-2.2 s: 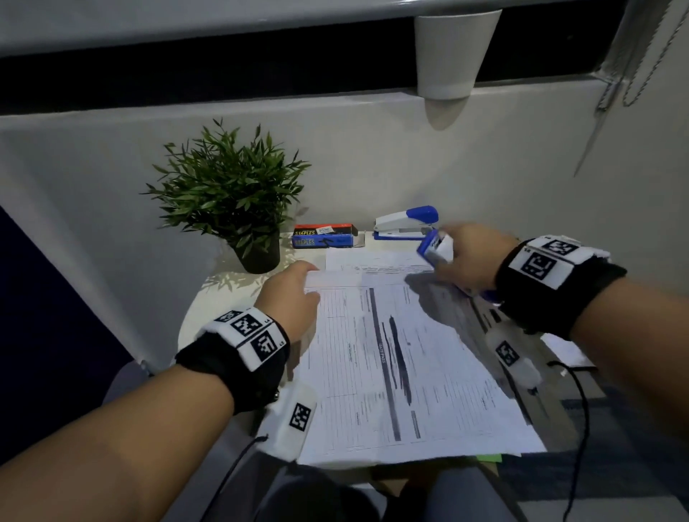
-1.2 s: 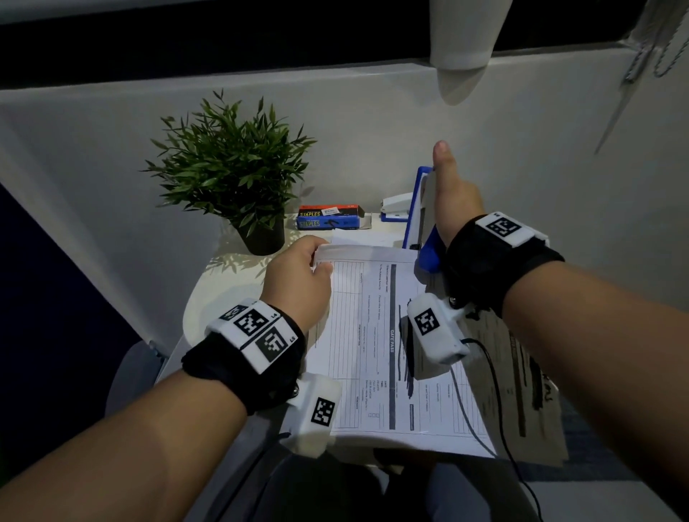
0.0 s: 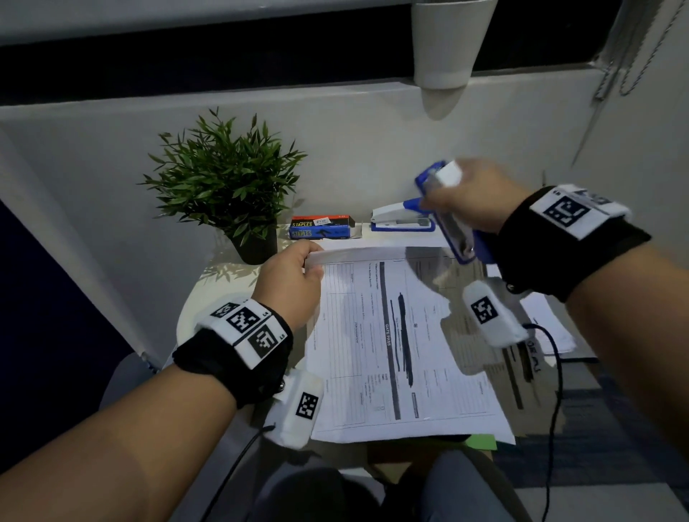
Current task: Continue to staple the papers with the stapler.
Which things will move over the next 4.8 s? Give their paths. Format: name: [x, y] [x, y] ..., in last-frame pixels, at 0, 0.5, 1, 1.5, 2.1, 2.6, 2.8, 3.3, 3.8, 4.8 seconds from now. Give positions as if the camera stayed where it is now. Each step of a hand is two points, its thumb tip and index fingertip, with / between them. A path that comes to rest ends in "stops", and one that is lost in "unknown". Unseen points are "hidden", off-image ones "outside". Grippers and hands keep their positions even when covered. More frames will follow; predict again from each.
blue and white stapler: [452, 217] [435, 292] [428, 344] [426, 355] [437, 196] [390, 235] [390, 235] [385, 236] [425, 239] [411, 353]
printed form papers with black stripes: [393, 344] [398, 352] [390, 371] [390, 370] [425, 358] [414, 365] [418, 371] [417, 369] [386, 345] [396, 350]
left hand: [318, 261]/[326, 252] [364, 293]/[370, 276] [366, 342]/[373, 322] [352, 325]/[363, 292] [355, 276]/[355, 266] [379, 276]/[370, 265] [412, 288]/[384, 271] [402, 283]/[379, 275] [336, 283]/[336, 267] [331, 330]/[337, 301]
right hand: [417, 195]/[437, 192] [392, 273]/[414, 269] [407, 354]/[400, 312] [410, 369]/[415, 340] [437, 119]/[432, 158] [387, 168]/[393, 210] [387, 166]/[393, 210] [375, 172]/[385, 214] [404, 192]/[414, 207] [394, 378]/[403, 341]

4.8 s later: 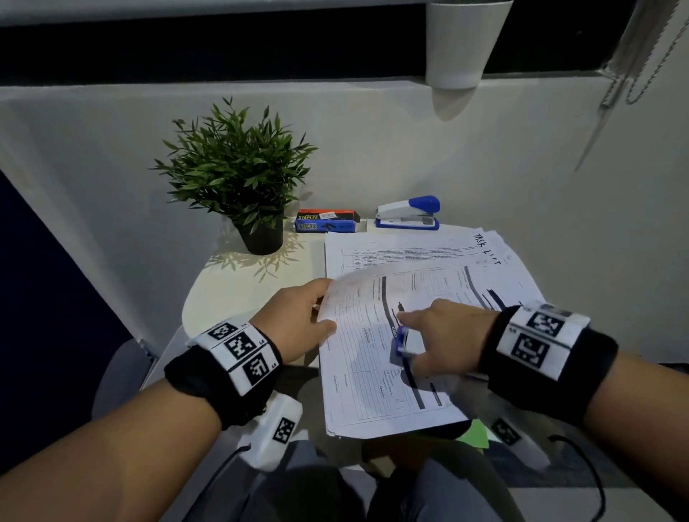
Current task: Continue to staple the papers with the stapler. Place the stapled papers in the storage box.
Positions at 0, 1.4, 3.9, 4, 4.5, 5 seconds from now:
blue and white stapler: [415, 344] [446, 292] [446, 292] [446, 292] [446, 292] hidden
printed form papers with black stripes: [398, 342] outside [185, 349] [188, 349] [140, 347] hidden
left hand: [335, 320]/[341, 293] outside [172, 347]/[162, 329] [172, 357]/[162, 337] [149, 309]/[149, 295] [297, 274]/[298, 282]
right hand: [396, 368]/[405, 334] [152, 355]/[162, 311] [185, 366]/[208, 342] [184, 366]/[192, 322] [188, 362]/[181, 309] [393, 274]/[411, 259]

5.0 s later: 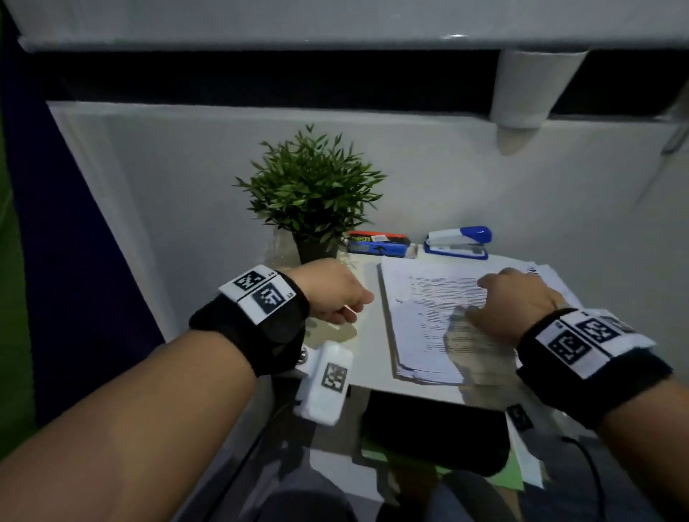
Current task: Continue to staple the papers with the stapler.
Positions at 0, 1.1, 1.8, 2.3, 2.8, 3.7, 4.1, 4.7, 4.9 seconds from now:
blue and white stapler: hidden [507, 324] [557, 333] [589, 303] [576, 302] [570, 307] [644, 225] [555, 267] [560, 268]
papers headed TASK LIST: [458, 314] [471, 320] [468, 301] [441, 249] [481, 285] [487, 398] [503, 411] [506, 416] [510, 411]
left hand: [367, 296]/[365, 304] [410, 291]/[392, 274] [396, 281]/[405, 264] [380, 284]/[391, 253] [415, 342]/[429, 317] [422, 317]/[416, 295] [465, 327]/[465, 306] [508, 304]/[510, 308] [523, 305]/[527, 312]
right hand: [460, 302]/[474, 289] [511, 341]/[524, 328] [547, 329]/[578, 329] [581, 290]/[576, 296] [583, 285]/[568, 286] [565, 296]/[574, 307] [634, 225]/[643, 219] [557, 252]/[552, 246] [585, 215]/[542, 241]

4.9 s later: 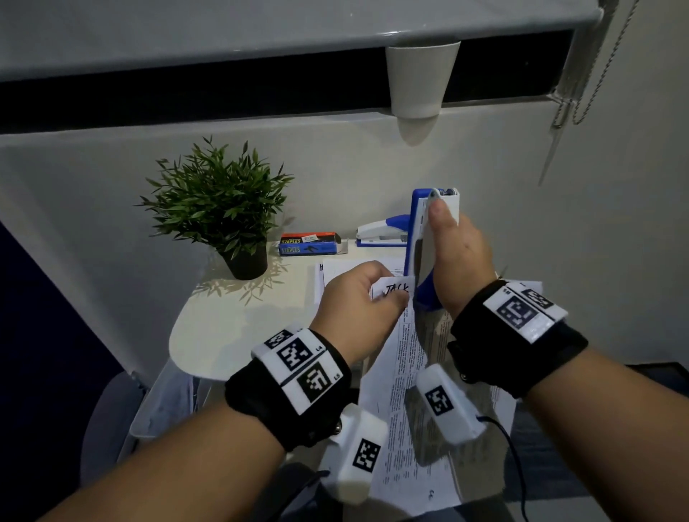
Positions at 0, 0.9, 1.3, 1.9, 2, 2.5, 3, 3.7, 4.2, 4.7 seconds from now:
blue and white stapler: [426, 248] [425, 251] [457, 237] [395, 326] [394, 333] [392, 360] [430, 246] [409, 267] [416, 271] [407, 302]
papers headed TASK LIST: [415, 387] [400, 398] [400, 397] [405, 420] [404, 423] [402, 426] [405, 402] [400, 405] [400, 409] [393, 393]
left hand: [407, 287]/[403, 292] [415, 311]/[402, 260] [374, 310]/[376, 295] [349, 324]/[357, 320] [341, 325]/[356, 319] [328, 339]/[342, 346] [368, 305]/[370, 302] [371, 290]/[371, 284] [391, 307]/[391, 300] [347, 290]/[347, 279]
right hand: [434, 197]/[411, 225] [440, 197]/[401, 226] [470, 179]/[441, 217] [384, 342]/[392, 321] [385, 352]/[392, 327] [388, 388]/[390, 342] [429, 210]/[418, 229] [407, 227]/[402, 238] [416, 224]/[407, 257] [391, 323]/[396, 300]

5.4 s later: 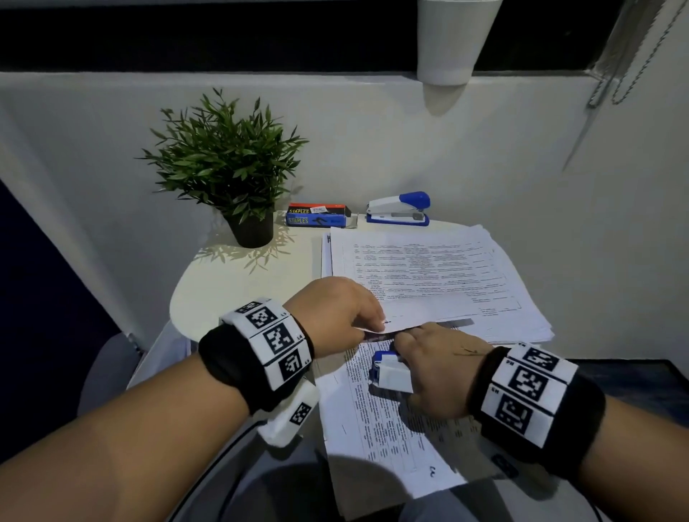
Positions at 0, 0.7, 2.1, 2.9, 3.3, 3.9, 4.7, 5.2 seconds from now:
blue and white stapler: [394, 372] [446, 221] [451, 237] [448, 240] [450, 238] [508, 230] [410, 356] [438, 348]
papers headed TASK LIST: [396, 414] [391, 366] [405, 380] [410, 369] [414, 370] [402, 371] [390, 404] [389, 407]
left hand: [373, 329]/[389, 322] [360, 271]/[374, 260] [369, 269]/[386, 262] [466, 297]/[433, 279] [464, 297]/[437, 277] [411, 272]/[403, 272] [385, 321]/[403, 311] [364, 326]/[394, 320]
right hand: [395, 388]/[394, 348] [436, 184]/[430, 195] [451, 194]/[442, 220] [460, 192]/[438, 205] [463, 193]/[442, 206] [539, 172]/[508, 205] [395, 367]/[425, 343] [430, 370]/[432, 349]

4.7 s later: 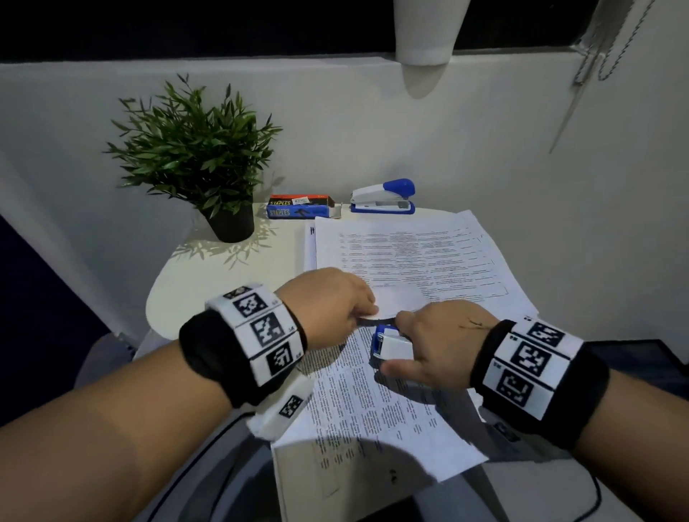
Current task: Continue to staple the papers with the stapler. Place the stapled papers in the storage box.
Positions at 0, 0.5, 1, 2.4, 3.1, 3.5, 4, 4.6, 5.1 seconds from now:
blue and white stapler: [396, 347] [424, 338] [464, 290] [456, 272] [456, 272] hidden hidden hidden hidden
papers headed TASK LIST: [371, 398] [372, 400] [374, 391] [330, 390] outside [39, 350] [122, 319] [141, 339] [137, 346]
left hand: [366, 313]/[385, 303] [346, 319]/[376, 311] [355, 325]/[378, 326] [247, 315]/[259, 314] outside outside [67, 355]/[74, 337] [93, 389]/[94, 382] [83, 387]/[91, 378]
right hand: [375, 360]/[408, 334] [405, 364]/[414, 341] [432, 256]/[453, 267] [390, 320]/[371, 296] [158, 338]/[170, 293] [150, 344]/[179, 305] [163, 350]/[191, 309] [156, 348]/[188, 306] [154, 349]/[189, 307]

